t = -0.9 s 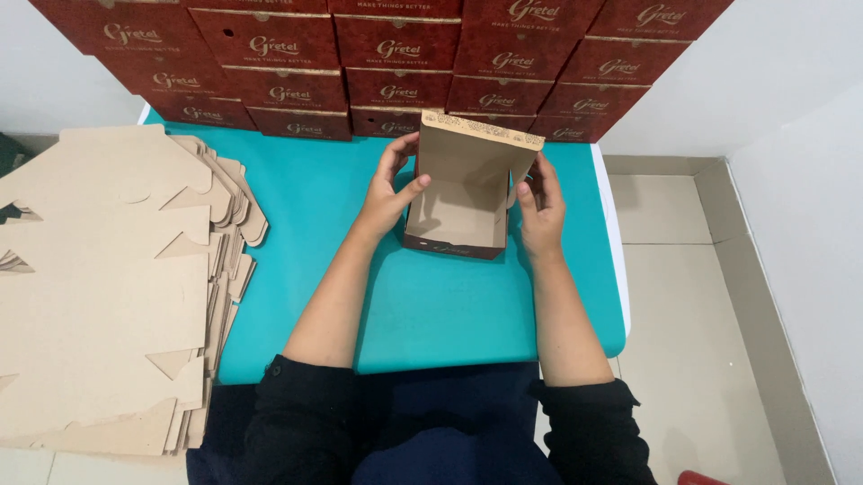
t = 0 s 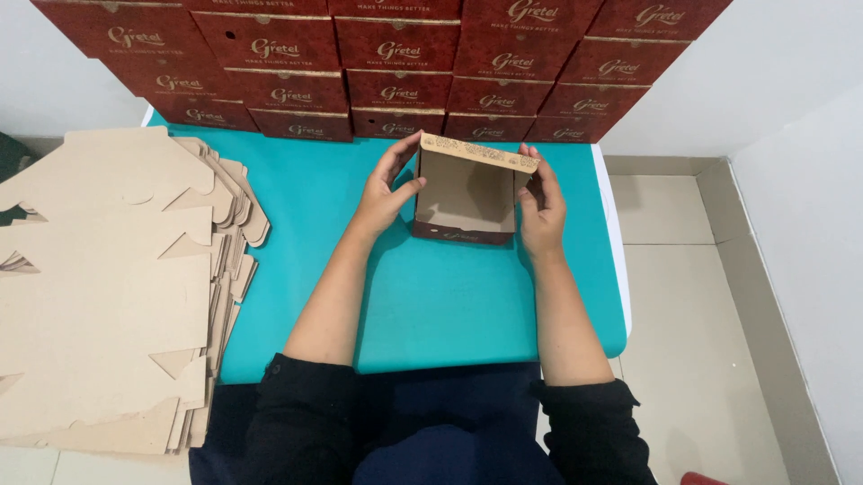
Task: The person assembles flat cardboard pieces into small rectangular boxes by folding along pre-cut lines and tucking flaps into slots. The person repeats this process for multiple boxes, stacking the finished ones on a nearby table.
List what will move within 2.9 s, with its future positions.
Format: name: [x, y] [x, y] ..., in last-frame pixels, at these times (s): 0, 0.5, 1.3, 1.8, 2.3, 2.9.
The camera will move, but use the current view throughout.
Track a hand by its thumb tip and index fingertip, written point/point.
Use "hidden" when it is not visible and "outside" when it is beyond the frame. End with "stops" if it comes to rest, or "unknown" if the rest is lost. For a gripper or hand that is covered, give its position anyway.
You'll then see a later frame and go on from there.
left hand: [429, 182]/[420, 137] [425, 194]/[432, 139] [419, 196]/[438, 146] [443, 202]/[439, 157] [451, 207]/[437, 157] [438, 191]/[437, 158]
right hand: [522, 185]/[531, 152] [520, 197]/[520, 162] [522, 198]/[511, 160] [510, 201]/[501, 189] [503, 207]/[498, 169] [499, 204]/[510, 152]

